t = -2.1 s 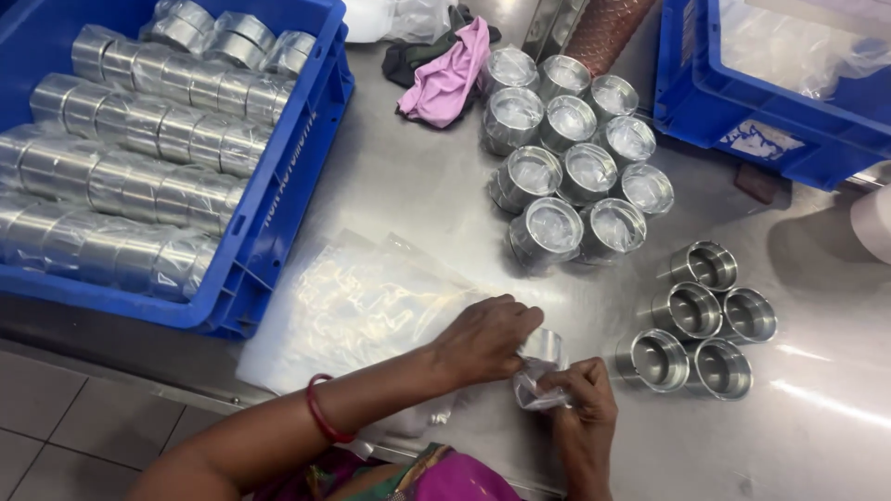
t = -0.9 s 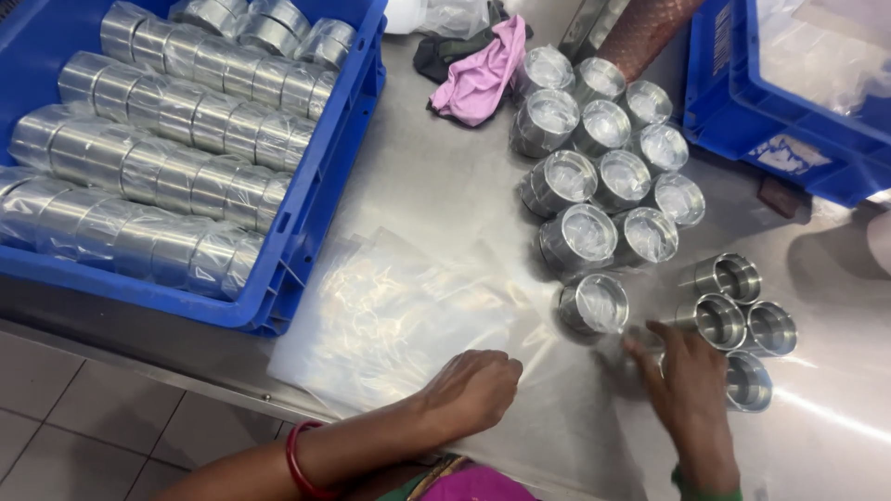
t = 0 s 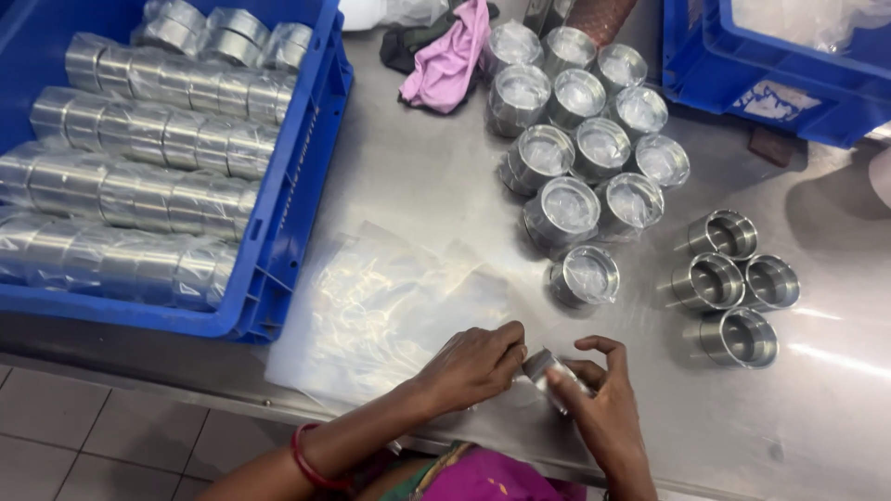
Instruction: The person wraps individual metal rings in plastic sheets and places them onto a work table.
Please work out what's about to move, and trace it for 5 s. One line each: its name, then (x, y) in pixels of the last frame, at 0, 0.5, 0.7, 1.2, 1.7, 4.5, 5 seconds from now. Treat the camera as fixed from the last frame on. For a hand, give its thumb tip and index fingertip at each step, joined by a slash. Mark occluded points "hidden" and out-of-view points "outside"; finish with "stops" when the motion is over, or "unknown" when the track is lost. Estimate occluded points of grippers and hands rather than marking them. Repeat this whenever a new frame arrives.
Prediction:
metal ring: (553, 379) (568, 370) (574, 366) (609, 381) (608, 262) (457, 62) (457, 62)
metal ring: (727, 235) (727, 235) (727, 235) (727, 235) (727, 235) (697, 236) (620, 373)
clear plastic sheet: (518, 383) (622, 399) (612, 392) (609, 384) (611, 261) hidden hidden
left hand: (529, 351)/(515, 357) (628, 387)/(608, 388) (577, 400)/(576, 356) (603, 415)/(582, 365) (463, 364)/(462, 338) unknown
right hand: (551, 367)/(583, 342) (574, 380)/(610, 347) (586, 397)/(592, 382) (577, 400)/(613, 373) (630, 248)/(635, 264) (634, 273)/(689, 240) (571, 373)/(638, 326)

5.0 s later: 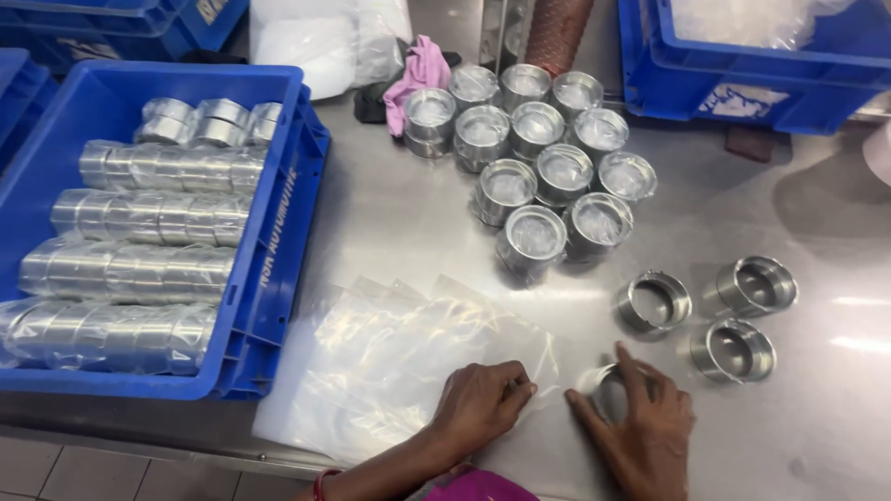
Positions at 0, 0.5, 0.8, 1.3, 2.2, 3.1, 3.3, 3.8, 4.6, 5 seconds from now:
metal ring: (610, 391) (522, 387) (457, 361) (550, 369) (428, 290) (426, 268) stops
metal ring: (656, 302) (656, 302) (656, 302) (656, 302) (656, 302) (524, 404) (503, 387) (515, 383) (536, 376) (404, 256)
clear plastic sheet: (512, 351) (500, 378) (489, 364) (551, 411) (417, 291) (421, 265) (421, 265) (421, 265) (421, 265) hidden
clear plastic sheet: hidden hidden hidden hidden hidden (490, 372) (479, 393) (561, 415) (554, 373) (439, 251)
left hand: (532, 388)/(524, 391) (498, 378)/(491, 382) (543, 382)/(538, 379) (532, 385)/(526, 360) (468, 471)/(490, 429) (497, 395)/(489, 398) (480, 388)/(469, 391) (536, 417)/(534, 391) (539, 392)/(522, 373) (463, 403)/(448, 361)
right hand: (570, 396)/(630, 341) (538, 369)/(565, 351) (522, 403)/(545, 348) (562, 414)/(550, 401) (436, 270)/(451, 264) (530, 424)/(545, 362) (523, 379)/(551, 351) (530, 410)/(539, 381) (536, 377)/(571, 347) (432, 238)/(451, 231)

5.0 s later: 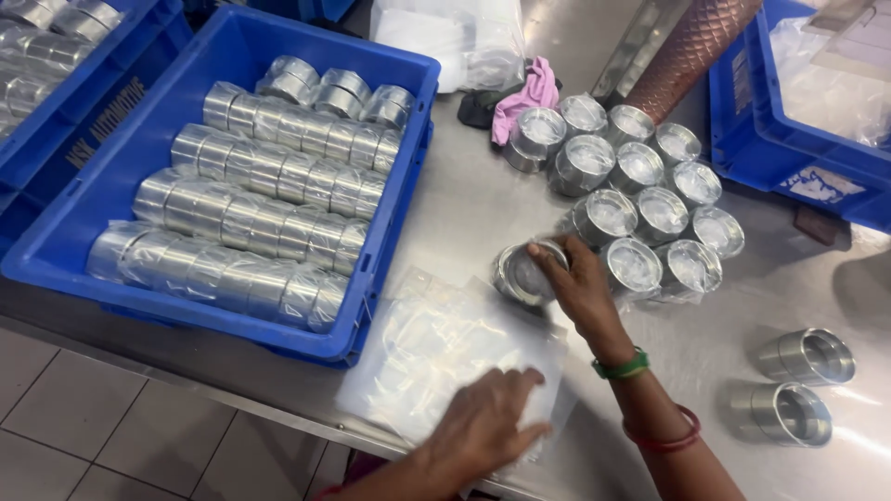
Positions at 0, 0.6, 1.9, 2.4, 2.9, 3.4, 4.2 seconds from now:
metal ring: (518, 283) (522, 227) (537, 195) stops
metal ring: (533, 269) (536, 208) (543, 173) stops
metal ring: (794, 415) (794, 415) (631, 450) (551, 381) (586, 397) (605, 407) (497, 223)
clear plastic sheet: hidden (555, 396) (584, 418) (584, 386) (591, 436) (611, 405) (504, 220)
left hand: (544, 421)/(532, 377) (545, 427)/(532, 427) (589, 422)/(577, 426) (651, 429)/(635, 431) (569, 408)/(569, 382) (579, 453)/(562, 399) (501, 392)/(495, 391)
right hand: (535, 256)/(545, 252) (518, 239)/(538, 183) (630, 458)/(643, 394) (592, 425)/(612, 407) (591, 431)/(586, 429) (602, 383)/(632, 362) (774, 351)/(828, 334)

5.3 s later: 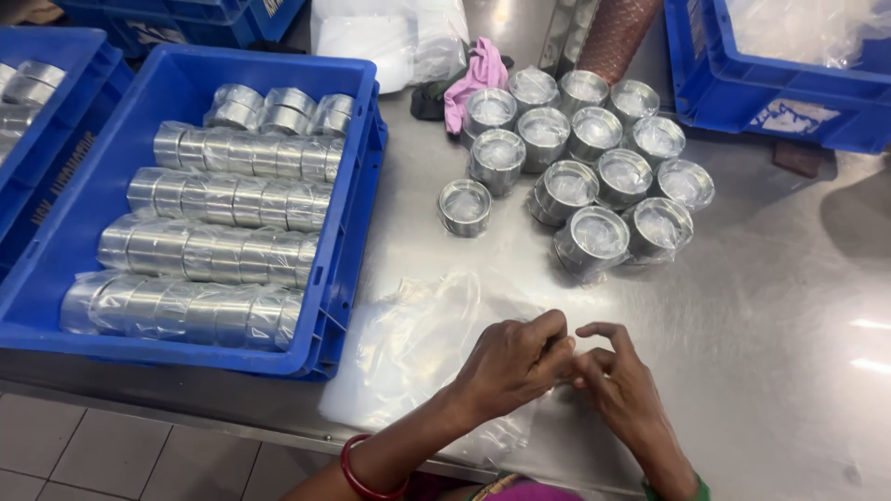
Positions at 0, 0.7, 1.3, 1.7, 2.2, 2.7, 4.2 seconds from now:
metal ring: (465, 206) (465, 206) (465, 206) (465, 206) (451, 203) (464, 212) (510, 213)
metal ring: hidden (610, 340) (598, 338) (459, 186) (442, 177) (460, 187) (505, 194)
clear plastic sheet: (522, 404) (606, 375) (599, 338) (475, 188) (461, 180) hidden (520, 194)
left hand: (571, 341)/(553, 350) (596, 358)/(584, 328) (510, 345)/(500, 319) (415, 363)/(410, 349) (410, 369)/(405, 358) (407, 364)/(405, 353) (475, 395)/(451, 352)
right hand: (574, 352)/(586, 338) (605, 379)/(605, 370) (592, 317)/(599, 318) (473, 170)/(479, 164) (450, 215)/(455, 158) (469, 206)/(452, 195) (517, 234)/(506, 170)

